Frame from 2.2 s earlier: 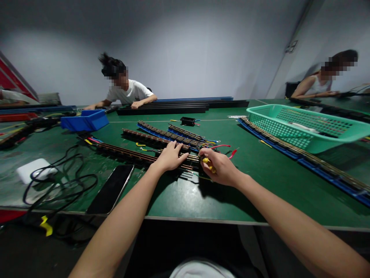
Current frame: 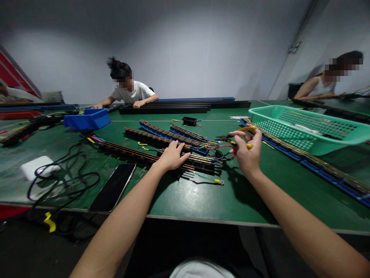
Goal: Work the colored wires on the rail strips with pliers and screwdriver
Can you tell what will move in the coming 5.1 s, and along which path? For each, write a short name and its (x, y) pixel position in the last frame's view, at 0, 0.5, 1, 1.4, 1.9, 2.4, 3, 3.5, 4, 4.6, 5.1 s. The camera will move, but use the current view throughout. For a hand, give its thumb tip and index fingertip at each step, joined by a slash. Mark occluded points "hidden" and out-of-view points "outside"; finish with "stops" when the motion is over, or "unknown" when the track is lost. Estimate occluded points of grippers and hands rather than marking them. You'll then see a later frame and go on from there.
yellow-handled needle-nose pliers: (236, 139) (221, 142) (211, 148) (224, 141) (219, 150) (215, 157) (212, 159) stops
right hand: (234, 137)/(243, 127) (219, 146)/(217, 135) (218, 152)/(207, 144) (220, 143)/(224, 132) (231, 141)/(228, 134) (222, 148)/(218, 144) (218, 143)/(217, 146) (217, 144)/(219, 148) (217, 140)/(223, 150) (217, 146)/(217, 146) (222, 154)/(215, 145)

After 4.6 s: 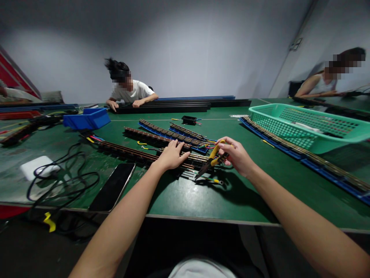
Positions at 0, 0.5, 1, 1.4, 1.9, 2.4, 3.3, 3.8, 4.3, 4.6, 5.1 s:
yellow-handled needle-nose pliers: (212, 158) (213, 159) (230, 147) (232, 152) (221, 158) (216, 158) (216, 161) (211, 163) (210, 161) (229, 150) (236, 153)
right hand: (217, 145)/(217, 145) (221, 154)/(215, 144) (241, 145)/(234, 131) (243, 145)/(234, 135) (226, 147)/(220, 139) (221, 144)/(219, 141) (220, 154)/(219, 147) (218, 166)/(212, 153) (217, 162)/(211, 147) (237, 148)/(229, 134) (245, 150)/(238, 136)

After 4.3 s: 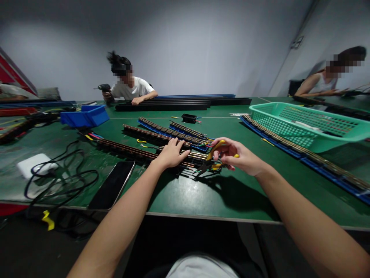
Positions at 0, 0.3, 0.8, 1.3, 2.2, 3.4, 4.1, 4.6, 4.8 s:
yellow-handled needle-nose pliers: (211, 159) (230, 148) (238, 151) (233, 155) (242, 138) stops
right hand: (218, 160)/(212, 145) (238, 146)/(231, 132) (247, 148)/(239, 134) (236, 153)/(230, 141) (251, 134)/(248, 121) (244, 139)/(241, 130) (244, 139)/(239, 129) (246, 139)/(243, 128) (246, 139)/(242, 126)

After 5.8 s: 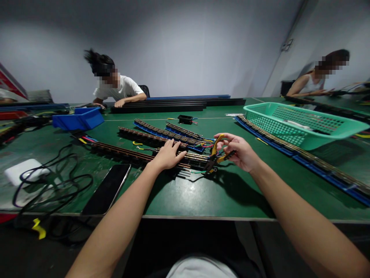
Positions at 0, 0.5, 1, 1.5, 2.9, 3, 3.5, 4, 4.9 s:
yellow-handled needle-nose pliers: (216, 154) (214, 158) (216, 159) (209, 160) (216, 142) (216, 142) (215, 143) stops
right hand: (224, 150)/(216, 138) (217, 138)/(219, 143) (219, 141)/(220, 146) (213, 158)/(206, 144) (217, 149)/(219, 131) (218, 149)/(220, 131) (219, 149)/(217, 137) (220, 151)/(219, 137) (219, 151)/(214, 142)

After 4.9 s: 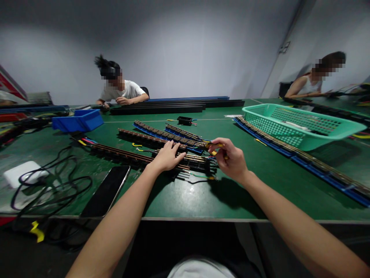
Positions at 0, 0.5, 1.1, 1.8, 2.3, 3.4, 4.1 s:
yellow-handled needle-nose pliers: (214, 147) (210, 160) (213, 150) (218, 143) (235, 139) (222, 148) (223, 147)
right hand: (218, 152)/(212, 144) (213, 159)/(202, 158) (216, 154)/(208, 149) (228, 144)/(227, 133) (248, 138)/(247, 124) (222, 154)/(215, 138) (219, 154)/(214, 141)

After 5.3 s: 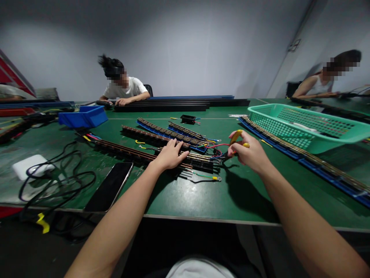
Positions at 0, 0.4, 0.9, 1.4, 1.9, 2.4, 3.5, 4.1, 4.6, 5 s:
yellow-handled needle-nose pliers: (235, 140) (233, 141) (234, 141) (233, 141) (229, 145) (229, 145) (232, 141) stops
right hand: (231, 146)/(230, 139) (229, 151)/(226, 142) (228, 148)/(227, 141) (228, 148)/(226, 141) (223, 152)/(222, 145) (222, 150)/(222, 144) (225, 148)/(225, 141) (224, 142)/(224, 139) (223, 143)/(224, 141) (224, 145)/(224, 143)

